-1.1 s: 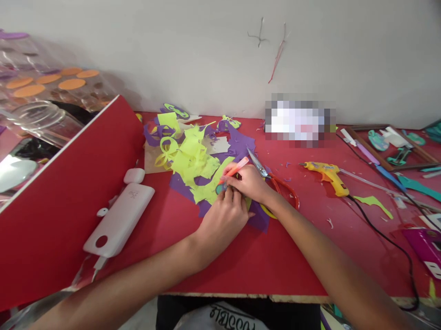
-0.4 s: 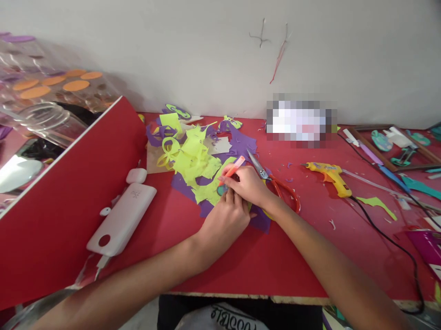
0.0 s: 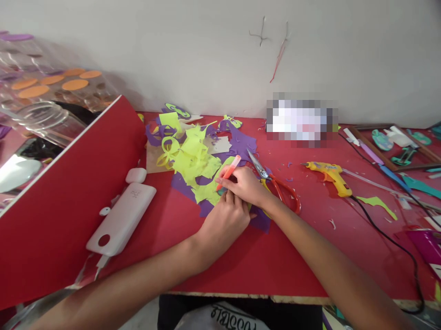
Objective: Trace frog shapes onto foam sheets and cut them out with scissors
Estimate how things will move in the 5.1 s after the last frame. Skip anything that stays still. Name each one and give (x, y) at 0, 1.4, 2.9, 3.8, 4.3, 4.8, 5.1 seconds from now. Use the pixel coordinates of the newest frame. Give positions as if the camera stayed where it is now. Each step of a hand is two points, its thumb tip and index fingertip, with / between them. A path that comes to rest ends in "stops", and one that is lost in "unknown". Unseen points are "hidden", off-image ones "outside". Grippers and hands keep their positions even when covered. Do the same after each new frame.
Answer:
orange marker pen: (229, 171) (227, 174) (234, 183) (234, 180) (238, 182) (241, 180) (261, 167)
left hand: (249, 211)/(240, 197) (247, 212)/(237, 202) (224, 188)/(235, 182) (220, 186)/(225, 189) (220, 185)/(233, 187) (218, 185)/(235, 184) (222, 179)/(239, 168)
right hand: (214, 178)/(221, 184) (212, 182)/(220, 189) (218, 190)/(223, 196) (222, 188)/(230, 196) (227, 189)/(235, 197) (230, 188)/(238, 197) (246, 170)/(252, 183)

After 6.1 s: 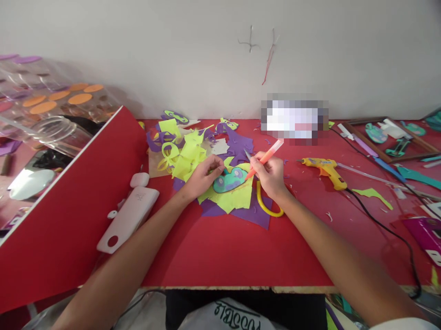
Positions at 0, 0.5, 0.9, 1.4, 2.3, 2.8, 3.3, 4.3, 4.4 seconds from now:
orange marker pen: (265, 159) (260, 161) (257, 162) (260, 155) (248, 163) (246, 165) (248, 164) (253, 161) (252, 162)
teal frog template: (229, 181) (231, 183) (230, 181) (201, 155) stops
left hand: (226, 166)/(222, 170) (227, 168)/(224, 171) (224, 166)/(223, 167) (207, 154)/(209, 148) (221, 176)/(232, 178) (220, 176)/(232, 178) (220, 176)/(233, 178) (237, 195)/(246, 188) (237, 195)/(245, 188)
right hand: (252, 158)/(255, 171) (248, 154)/(245, 153) (243, 162)/(249, 162) (248, 158)/(245, 151) (233, 169)/(241, 173) (232, 170)/(240, 173) (237, 167)/(242, 173) (246, 165)/(255, 173) (246, 166)/(254, 174)

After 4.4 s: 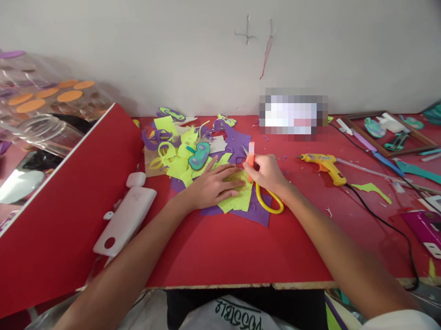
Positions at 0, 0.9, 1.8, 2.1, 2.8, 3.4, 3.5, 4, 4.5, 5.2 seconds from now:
orange marker pen: (251, 159) (252, 159) (250, 160) (254, 156) (252, 157) (253, 156) (253, 157) (259, 152) stops
left hand: (237, 193)/(245, 185) (236, 196)/(243, 185) (237, 196)/(244, 185) (236, 196)/(245, 184) (236, 196)/(244, 184) (236, 196)/(245, 184) (236, 197)/(245, 185) (229, 176)/(235, 171) (234, 185)/(237, 182) (218, 165)/(227, 161)
right hand: (244, 163)/(253, 171) (245, 165)/(253, 173) (244, 166)/(253, 173) (246, 162)/(256, 171) (244, 160)/(254, 169) (243, 159)/(252, 169) (243, 159)/(253, 169) (248, 154)/(253, 164) stops

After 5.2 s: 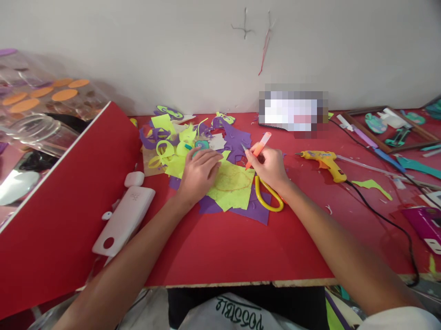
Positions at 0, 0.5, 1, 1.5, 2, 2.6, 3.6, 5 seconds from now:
orange marker pen: (258, 149) (255, 155) (235, 171) (235, 173) (233, 176) (255, 155) (223, 155) (208, 152)
scissors with red and yellow handles: (265, 191) (265, 191) (265, 191) (265, 191) (265, 191) (265, 191) (259, 171) (249, 159)
left hand: (217, 164)/(226, 159) (207, 165)/(221, 166) (207, 167)/(222, 171) (208, 167)/(222, 171) (208, 167)/(222, 172) (206, 160)/(219, 157) (217, 164)/(220, 159) (219, 175)/(209, 176)
right hand: (246, 151)/(252, 161) (238, 159)/(245, 163) (227, 176)/(226, 177) (226, 176)/(225, 178) (225, 178)/(224, 182) (246, 149)/(248, 165) (259, 169)/(255, 170) (251, 185)/(253, 173)

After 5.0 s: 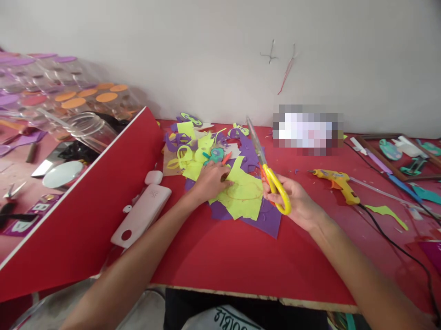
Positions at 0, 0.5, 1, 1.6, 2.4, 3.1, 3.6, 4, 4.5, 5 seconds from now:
lime green foam sheet: (240, 192) (243, 193) (238, 176) (222, 151) (221, 145) (230, 151) (232, 152) (234, 153) (235, 153) (231, 151)
scissors with red and yellow handles: (266, 171) (281, 175) (295, 172) (267, 190) (264, 191) (262, 192) stops
left hand: (232, 183)/(223, 182) (242, 180)/(235, 184) (232, 167)/(231, 170) (216, 152)/(215, 150) (211, 147)/(211, 144) (219, 153)/(221, 150) (221, 152)/(221, 153) (222, 153)/(222, 154) (224, 155)/(224, 156) (219, 153)/(218, 154)
right hand: (267, 196)/(269, 184) (283, 185)/(277, 191) (316, 171)/(286, 191) (261, 208)/(274, 202) (264, 207)/(279, 202) (259, 203)/(276, 203) (259, 205)/(275, 200) (258, 204)/(274, 201) stops

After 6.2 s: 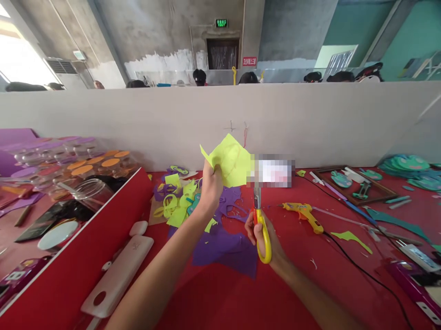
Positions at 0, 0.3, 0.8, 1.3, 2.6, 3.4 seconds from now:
lime green foam sheet: (230, 160) (231, 164) (218, 161) (222, 156) (234, 165) hidden
scissors with red and yellow handles: (258, 213) (258, 213) (242, 222) (245, 219) (254, 218) (252, 218)
left hand: (222, 163)/(225, 158) (231, 164)/(230, 161) (220, 164)/(216, 161) (229, 167)/(220, 157) (238, 176)/(231, 167) unknown
right hand: (255, 222)/(249, 225) (258, 219)/(246, 226) (243, 235)/(232, 238) (247, 229)/(233, 232) (250, 226)/(246, 235) (244, 225)/(247, 236)

